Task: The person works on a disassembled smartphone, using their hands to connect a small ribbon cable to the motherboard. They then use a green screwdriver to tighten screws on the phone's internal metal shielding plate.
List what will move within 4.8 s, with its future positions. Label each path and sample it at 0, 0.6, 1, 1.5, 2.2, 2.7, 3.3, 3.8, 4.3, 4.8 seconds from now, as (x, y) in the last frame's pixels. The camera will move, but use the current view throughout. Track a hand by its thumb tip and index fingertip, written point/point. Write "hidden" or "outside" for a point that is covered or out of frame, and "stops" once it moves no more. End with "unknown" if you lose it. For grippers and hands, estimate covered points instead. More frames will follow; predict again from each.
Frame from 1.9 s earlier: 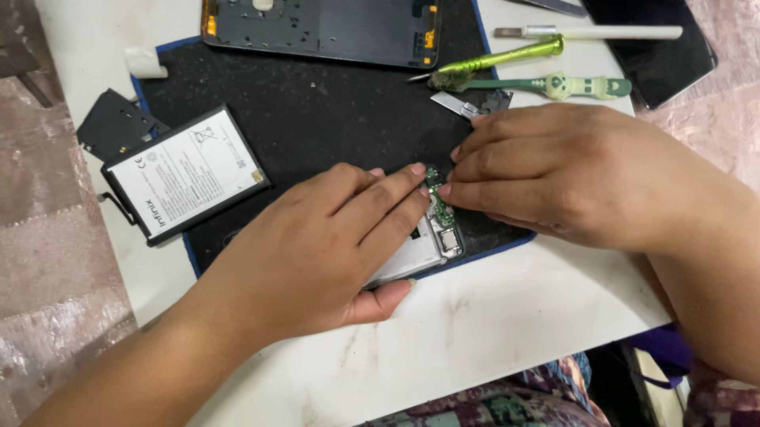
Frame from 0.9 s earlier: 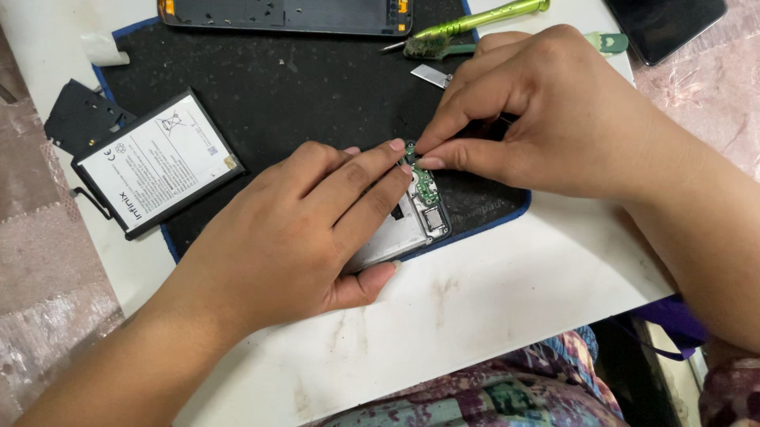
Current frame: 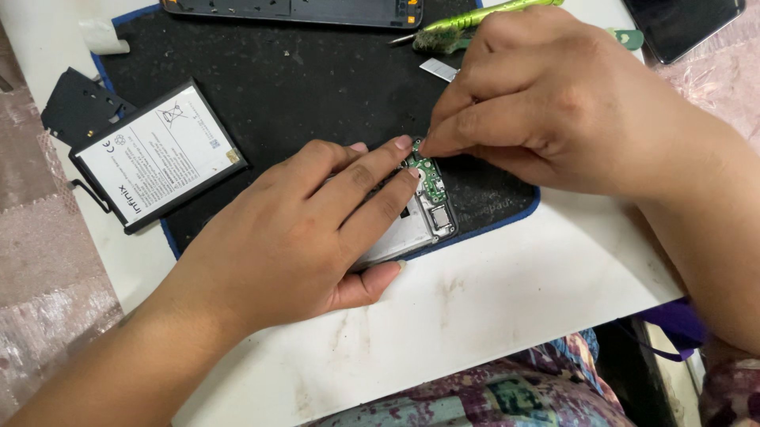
disassembled smartphone body: (392, 230) (393, 231) (396, 230) (393, 234) (381, 232) (351, 257) (353, 253) (351, 256) (346, 258) (344, 261)
left hand: (397, 268)/(401, 179) (401, 269)/(405, 180) (403, 267)/(408, 178) (402, 271)/(408, 179) (403, 276)/(413, 177) (356, 294)/(397, 213) (371, 287)/(394, 204) (370, 287)/(394, 206) (355, 297)/(390, 211) (359, 299)/(389, 208)
right hand: (465, 163)/(440, 149) (474, 165)/(434, 157) (475, 164)/(438, 163) (472, 167)/(431, 165) (496, 177)/(443, 158) (487, 228)/(432, 198) (460, 204)/(424, 193) (453, 203)/(419, 195) (452, 198)/(410, 197) (451, 206)/(416, 201)

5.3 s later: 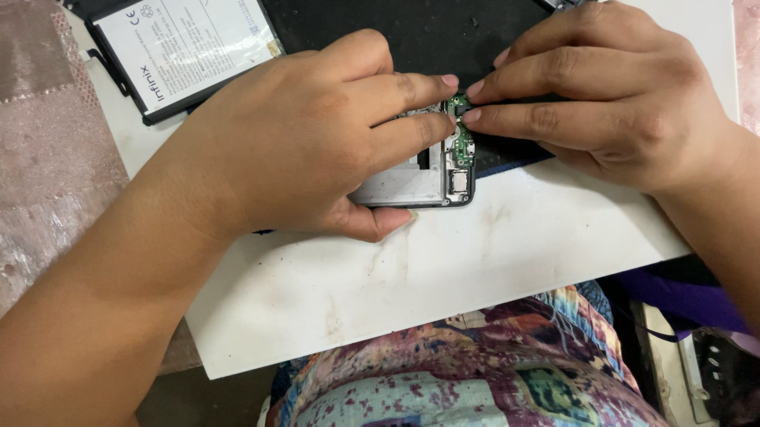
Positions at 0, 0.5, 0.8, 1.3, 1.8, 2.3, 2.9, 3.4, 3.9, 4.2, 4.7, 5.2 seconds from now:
disassembled smartphone body: (386, 180) (383, 181) (382, 182) (381, 186) (383, 185) (383, 189) (383, 189) (391, 169) (398, 185) (403, 183) (413, 183) (407, 184)
left hand: (395, 227)/(449, 123) (393, 225)/(447, 122) (394, 228)/(444, 124) (392, 232)/(443, 123) (399, 226)/(440, 126) (396, 230)/(443, 128) (398, 226)/(442, 129) (436, 177)/(438, 126) (434, 105)/(445, 105) (429, 120)/(443, 115) (440, 117)/(426, 115) (426, 124)/(439, 116)

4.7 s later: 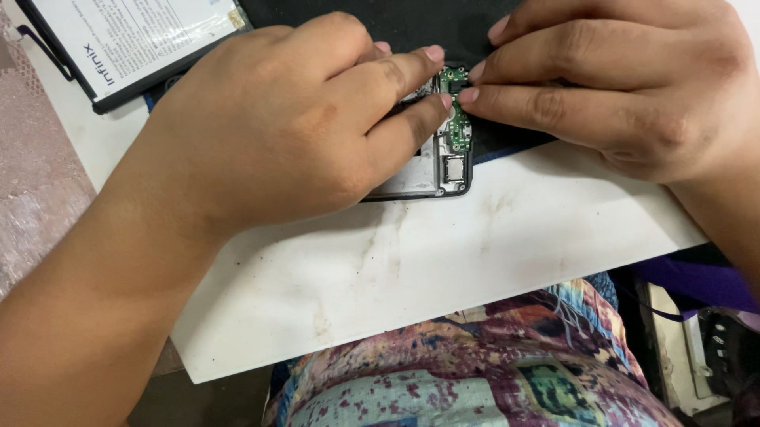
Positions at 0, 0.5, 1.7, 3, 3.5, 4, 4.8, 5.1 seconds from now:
disassembled smartphone body: (392, 174) (385, 176) (384, 179) (315, 142) (312, 146) (346, 108) (425, 183) (444, 176)
left hand: (420, 99)/(404, 97) (404, 107)/(418, 98) (392, 120)/(404, 108) (402, 218)/(412, 103) (409, 210)/(414, 106) (432, 179)/outside (378, 65)/(383, 41) (376, 128)/(395, 48)
right hand: (500, 129)/(467, 90) (494, 131)/(465, 91) (511, 113)/(462, 92) outside (572, 52)/(568, 22) (473, 92)/outside (503, 45)/outside (501, 101)/outside

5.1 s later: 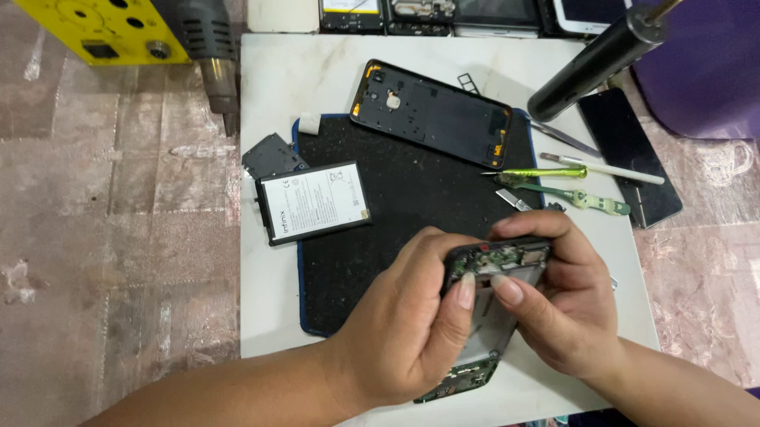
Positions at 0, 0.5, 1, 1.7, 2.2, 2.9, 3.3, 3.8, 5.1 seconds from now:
disassembled smartphone body: (484, 316) (491, 314) (497, 314) (508, 313) (500, 313) (496, 309) (494, 309) stops
left hand: (472, 289)/(474, 264) (477, 306)/(473, 283) (484, 310)/(479, 290) (487, 313)/(475, 291) (487, 316)/(475, 291) (478, 316)/(473, 289) (477, 318)/(470, 288) (477, 318)/(471, 288) (473, 305)/(463, 287)
right hand: (506, 286)/(508, 234) (509, 291)/(522, 261) (512, 294)/(525, 267) (522, 298)/(530, 269) (515, 294)/(536, 256) (510, 283)/(532, 264) (505, 279)/(528, 267) stops

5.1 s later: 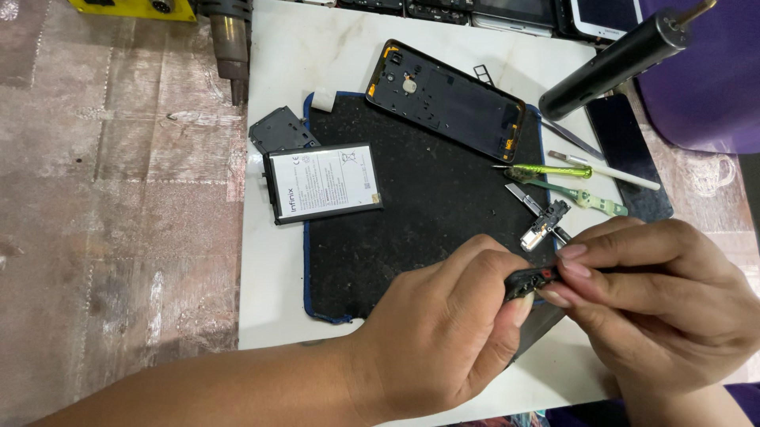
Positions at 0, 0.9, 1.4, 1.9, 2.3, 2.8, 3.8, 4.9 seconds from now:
disassembled smartphone body: (534, 308) (433, 289) (423, 266) (422, 269) (419, 270) (420, 265) (419, 263) (426, 280)
left hand: (523, 307)/(509, 287) (484, 246)/(451, 190) (435, 321)/(469, 229) (450, 330)/(479, 256) (452, 317)/(487, 258) (451, 320)/(484, 250) (456, 315)/(481, 250) (456, 327)/(461, 256)
right hand: (543, 278)/(572, 268) (517, 257)/(490, 196) (513, 249)/(509, 230) (509, 255)/(510, 247) (507, 256)/(508, 248) (512, 250)/(513, 244) (573, 181)/(578, 170) (557, 244)/(550, 230)

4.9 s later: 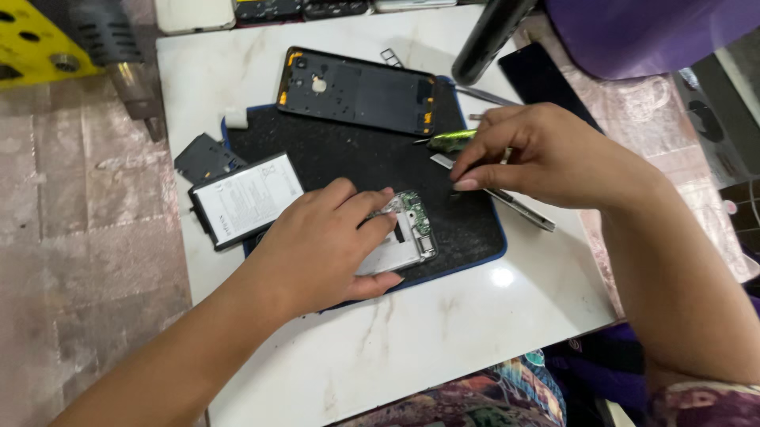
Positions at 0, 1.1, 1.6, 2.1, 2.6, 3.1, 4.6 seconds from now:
disassembled smartphone body: (356, 247) (353, 241) (352, 243) (348, 243) (345, 241) (341, 239) (337, 234)
small black and metal shielding plate: (463, 184) (433, 218) (426, 220) (417, 219) (412, 220) stops
left hand: (391, 283)/(385, 219) (387, 284)/(383, 216) (386, 289)/(387, 222) (387, 292)/(392, 233) (390, 292)/(409, 232) (390, 284)/(414, 240) (383, 257)/(408, 229)
right hand: (467, 189)/(462, 178) (450, 216)/(435, 204) (435, 220)/(414, 194) (428, 220)/(408, 187) (421, 223)/(412, 192) (420, 220)/(417, 198) (514, 108)/(516, 92)

